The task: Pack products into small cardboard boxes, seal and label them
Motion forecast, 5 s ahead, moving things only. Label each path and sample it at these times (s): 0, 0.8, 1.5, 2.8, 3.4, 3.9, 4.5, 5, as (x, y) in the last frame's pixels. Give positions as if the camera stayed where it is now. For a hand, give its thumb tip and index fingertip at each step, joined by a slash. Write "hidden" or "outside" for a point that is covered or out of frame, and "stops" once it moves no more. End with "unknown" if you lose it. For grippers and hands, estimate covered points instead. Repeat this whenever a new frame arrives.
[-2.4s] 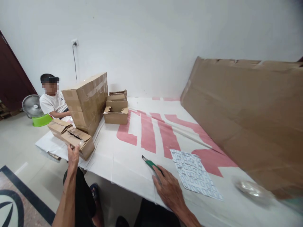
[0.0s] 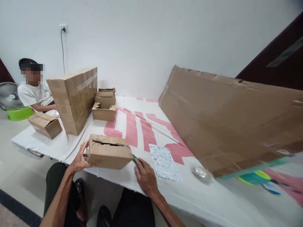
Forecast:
small brown cardboard box: (109, 152) (114, 152) (106, 156) stops
green utility knife: (136, 160) (135, 160) (134, 159) (147, 155) (117, 149) (105, 144) (105, 144) (135, 144)
left hand: (95, 164)/(91, 140) (103, 167)/(94, 143) (93, 171)/(87, 146) (91, 154)/(86, 150) (91, 156)/(90, 147) (92, 155)/(91, 146) (92, 155)/(91, 146) (91, 153)/(90, 142)
right hand: (136, 167)/(134, 159) (137, 168)/(134, 160) (137, 168)/(133, 159) (152, 161)/(149, 158) (121, 148)/(120, 149) (108, 142)/(110, 142) (105, 143)/(109, 142) (136, 143)/(137, 144)

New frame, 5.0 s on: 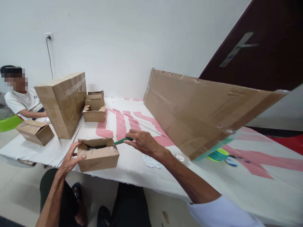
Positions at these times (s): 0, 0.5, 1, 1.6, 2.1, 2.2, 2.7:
green utility knife: (123, 141) (131, 149) (128, 150) (124, 152) stops
left hand: (85, 155)/(83, 144) (84, 154)/(82, 141) (85, 154)/(81, 139) (78, 146)/(81, 140) (84, 157)/(81, 141) (84, 155)/(81, 141) (85, 153)/(82, 140)
right hand: (124, 140)/(125, 141) (135, 152)/(132, 149) (112, 145)/(110, 144) (113, 148)/(109, 149) (118, 161)/(114, 160) (120, 160)/(115, 159) (119, 161)/(113, 161)

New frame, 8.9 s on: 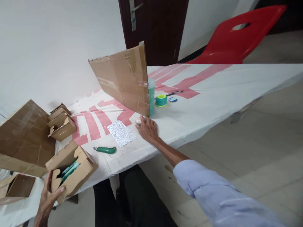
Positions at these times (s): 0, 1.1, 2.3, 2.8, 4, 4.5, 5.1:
small brown cardboard box: (71, 170) (74, 173) (80, 176) (83, 176) (78, 171) (80, 171) (84, 175)
left hand: (62, 182)/(51, 169) (64, 186)/(54, 172) (74, 191)/(60, 174) (81, 191)/(62, 174) (75, 184)/(62, 167) (77, 185)/(62, 168) (77, 194)/(63, 173)
right hand: (137, 125)/(141, 116) (138, 127)/(142, 119) (109, 139)/(111, 128) (87, 158)/(84, 149) (141, 195)/(142, 195) unknown

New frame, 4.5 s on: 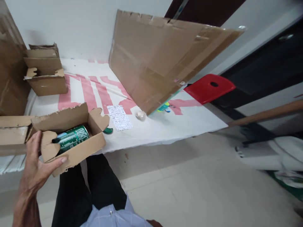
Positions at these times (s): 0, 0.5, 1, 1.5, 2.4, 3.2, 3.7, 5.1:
small brown cardboard box: (71, 139) (75, 147) (71, 149) (72, 149) (74, 148) (77, 146) (81, 150) (80, 150)
green canister: (72, 139) (72, 139) (65, 149) (62, 145) (70, 141) (73, 136) (74, 141) (81, 125)
left hand: (64, 154)/(42, 129) (64, 165)/(41, 135) (63, 166)/(39, 135) (61, 167)/(37, 136) (63, 165)/(37, 134) (68, 163)/(45, 132) (68, 172)/(48, 134) (67, 162)/(46, 129)

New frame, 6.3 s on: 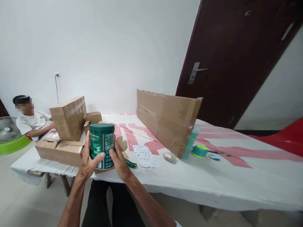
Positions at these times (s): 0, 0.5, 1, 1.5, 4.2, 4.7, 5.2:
small brown cardboard box: (118, 148) (118, 148) (118, 148) (118, 148) hidden hidden (96, 139)
green canister: (102, 146) (101, 156) (100, 154) (99, 142) (100, 123) stops
left hand: (103, 150)/(88, 131) (92, 152)/(91, 144) (91, 150)/(91, 142) (105, 153)/(97, 132) (82, 149)/(84, 146) (97, 170)/(96, 167) (104, 151)/(104, 154)
right hand: (110, 148)/(110, 133) (108, 154)/(105, 145) (106, 151)/(105, 142) (105, 146)/(107, 129) unknown

